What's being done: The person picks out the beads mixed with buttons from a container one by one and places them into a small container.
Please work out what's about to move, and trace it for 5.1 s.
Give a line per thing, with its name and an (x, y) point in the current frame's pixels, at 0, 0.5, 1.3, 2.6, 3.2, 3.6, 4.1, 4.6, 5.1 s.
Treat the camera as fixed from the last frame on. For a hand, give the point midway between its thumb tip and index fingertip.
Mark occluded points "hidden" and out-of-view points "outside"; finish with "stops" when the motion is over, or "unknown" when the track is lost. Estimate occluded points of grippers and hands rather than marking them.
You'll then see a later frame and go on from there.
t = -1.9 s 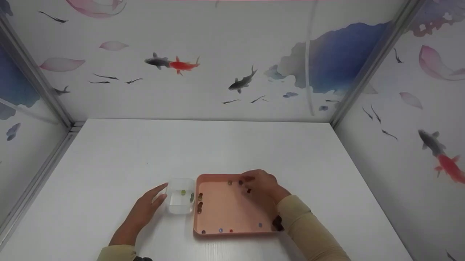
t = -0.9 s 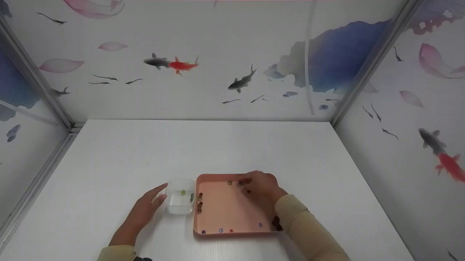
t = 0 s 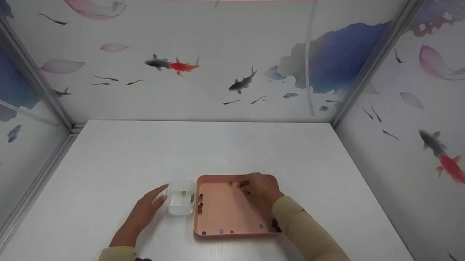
blue glass bead: (240, 184) (241, 184) (242, 184) (243, 181) (244, 180) (244, 178) (243, 176) (241, 174) (238, 173)
right hand: (244, 186) (244, 185) (245, 184) (246, 180) (246, 179) (247, 178) (246, 175) (243, 173) (240, 171)

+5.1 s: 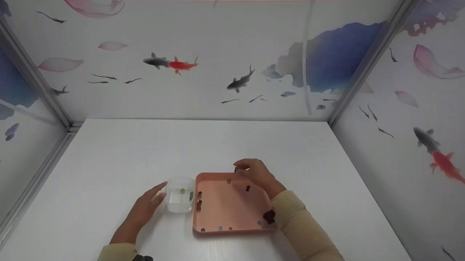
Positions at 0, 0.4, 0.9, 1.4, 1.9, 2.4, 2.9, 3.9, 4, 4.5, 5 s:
blue glass bead: (236, 170) (234, 169) (231, 169) (227, 168) (222, 168) (218, 170) (212, 171) (202, 173) (201, 173) (195, 176) (191, 178)
right hand: (239, 168) (236, 168) (234, 167) (230, 166) (225, 166) (220, 167) (214, 169) (204, 171) (203, 171) (198, 174) (194, 177)

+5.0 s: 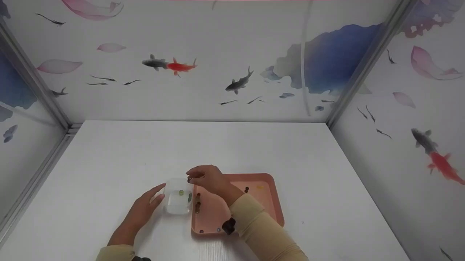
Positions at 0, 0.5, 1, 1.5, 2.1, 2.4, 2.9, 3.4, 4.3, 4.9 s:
blue glass bead: (189, 180) (184, 183) (182, 185) (180, 187) (179, 189) (178, 189) (169, 200) stops
right hand: (193, 178) (188, 181) (186, 183) (184, 185) (183, 186) (182, 187) (181, 186) (182, 182) (188, 179) (195, 177)

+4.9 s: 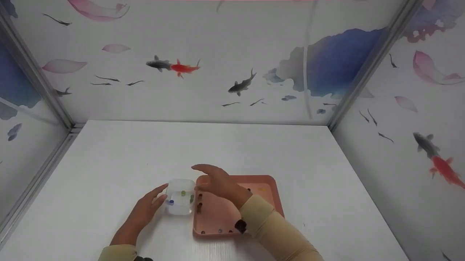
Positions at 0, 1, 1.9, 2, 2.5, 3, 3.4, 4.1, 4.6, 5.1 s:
right hand: (198, 178) (211, 176) (221, 176) (222, 176) (227, 178) (231, 179) (234, 179) stops

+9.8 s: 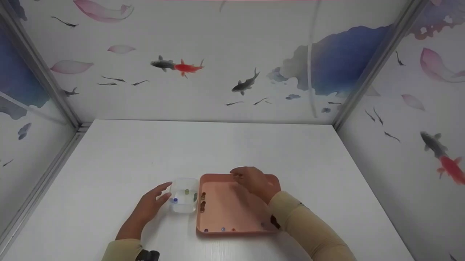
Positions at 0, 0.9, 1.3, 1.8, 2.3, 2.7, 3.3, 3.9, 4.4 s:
clear amber-tinted glass bead: (236, 177) (233, 174) (231, 172) (229, 171) (224, 171) (219, 171) (215, 172) (209, 173) (204, 174)
right hand: (236, 177) (234, 172) (233, 170) (231, 168) (226, 168) (222, 169) (217, 170) (211, 170) (207, 171)

